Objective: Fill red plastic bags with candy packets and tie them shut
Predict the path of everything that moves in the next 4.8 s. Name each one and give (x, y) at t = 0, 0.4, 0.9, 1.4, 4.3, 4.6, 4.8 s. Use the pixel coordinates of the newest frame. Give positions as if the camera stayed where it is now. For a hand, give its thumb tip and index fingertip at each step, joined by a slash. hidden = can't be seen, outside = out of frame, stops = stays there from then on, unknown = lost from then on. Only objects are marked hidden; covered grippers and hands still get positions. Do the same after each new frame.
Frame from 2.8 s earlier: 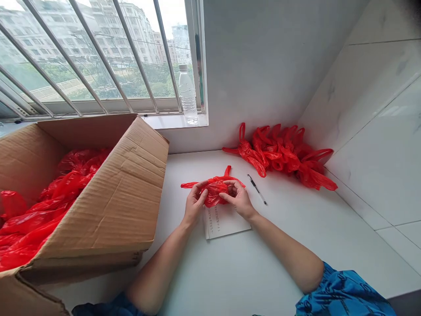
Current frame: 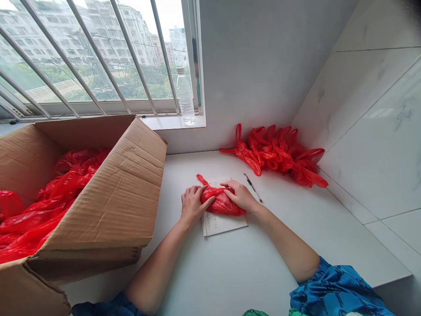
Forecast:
left hand: (213, 196)/(208, 186) (202, 189)/(200, 185) (217, 200)/(217, 187) (222, 208)/(217, 190) unknown
right hand: (226, 190)/(219, 187) (224, 190)/(222, 189) (222, 199)/(217, 186) (219, 203)/(217, 188) (236, 198)/(233, 202) (233, 170)/(231, 168) (240, 161)/(240, 154)

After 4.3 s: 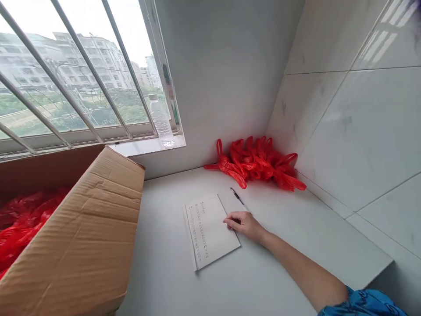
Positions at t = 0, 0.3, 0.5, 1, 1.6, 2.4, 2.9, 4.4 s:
red plastic bag of candy: (230, 169) (230, 169) (230, 164) (228, 168) (207, 219) (209, 228) (210, 237) (207, 248)
right hand: (227, 220)/(225, 225) (220, 189)/(218, 187) (227, 178)/(226, 170) (232, 165)/(231, 163) (213, 196)/(211, 196) (215, 207)/(214, 205) (212, 213)/(211, 211) (224, 233)/(216, 229)

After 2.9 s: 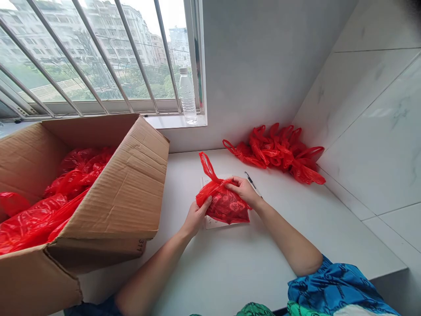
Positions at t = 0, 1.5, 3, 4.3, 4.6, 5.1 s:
red plastic bag of candy: (224, 202) (220, 210) (218, 200) (233, 202) (233, 206) (221, 204)
left hand: (212, 197)/(216, 198) (224, 210)/(224, 205) (208, 196)/(209, 189) (229, 227)/(217, 233) (218, 215)/(217, 225) (208, 222)/(210, 193)
right hand: (226, 185)/(224, 184) (233, 204)/(227, 199) (234, 192)/(235, 190) (267, 183)/(267, 188) (257, 193)/(254, 183) (242, 216)/(230, 188)

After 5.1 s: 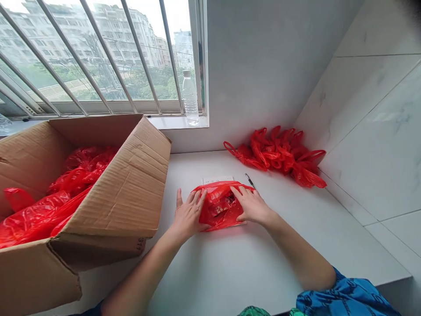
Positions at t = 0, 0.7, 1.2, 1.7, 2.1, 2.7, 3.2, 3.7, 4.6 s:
dark red candy packet: hidden hidden (215, 201) (207, 183) (214, 184) (217, 189) (221, 186) (226, 189) hidden
candy packet with white label: hidden hidden hidden hidden hidden hidden hidden (211, 205) (216, 194)
left hand: (207, 223)/(210, 194) (217, 217)/(215, 189) (216, 204)/(214, 201) (205, 186)/(197, 179) (210, 191)/(204, 181) (210, 197)/(213, 200) (208, 194)/(210, 192) (211, 208)/(207, 200) (212, 191)/(213, 188)
right hand: (241, 218)/(230, 189) (235, 211)/(231, 194) (237, 196)/(233, 195) (228, 188)/(231, 187) (223, 188)/(223, 187) (225, 205)/(216, 179) (230, 187)/(226, 176) (236, 190)/(234, 189) (221, 190)/(221, 188)

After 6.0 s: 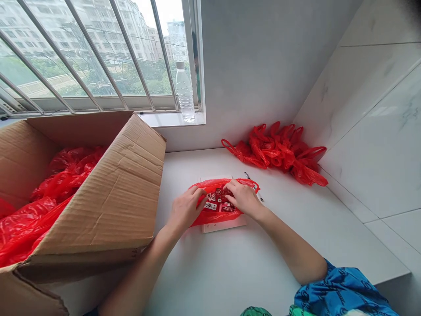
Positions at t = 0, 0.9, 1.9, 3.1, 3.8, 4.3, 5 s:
red plastic bag of candy: (220, 203) (220, 203) (221, 204) (219, 205) (225, 199) (237, 190) (234, 210)
left hand: (206, 198)/(205, 199) (210, 201)/(216, 193) (218, 208)/(221, 206) (197, 186)/(200, 182) (198, 217)/(197, 216) (185, 142)/(181, 127) (229, 186)/(221, 168)
right hand: (227, 195)/(226, 193) (230, 205)/(228, 205) (229, 193)/(229, 190) (237, 185)/(232, 176) (256, 173)/(256, 171) (269, 152)/(269, 130) (235, 163)/(223, 163)

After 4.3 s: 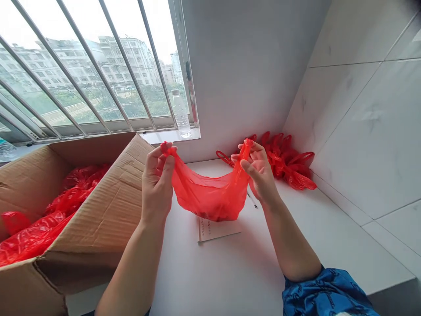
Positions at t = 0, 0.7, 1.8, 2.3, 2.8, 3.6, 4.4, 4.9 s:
red plastic bag of candy: (210, 193) (216, 212) (211, 218) (214, 219) (213, 219) (214, 220) (212, 222) (215, 229)
left hand: (172, 157)/(169, 145) (215, 193)/(209, 177) (183, 197)/(184, 192) (213, 211)/(212, 202) (211, 215)/(212, 208) (211, 215)/(213, 207) (195, 211)/(186, 201) (219, 233)/(207, 237)
right hand: (242, 161)/(245, 143) (218, 172)/(210, 173) (252, 224)/(254, 227) (213, 219)/(214, 192) (210, 221)/(213, 197) (211, 221)/(212, 200) (226, 207)/(221, 209) (242, 200)/(234, 211)

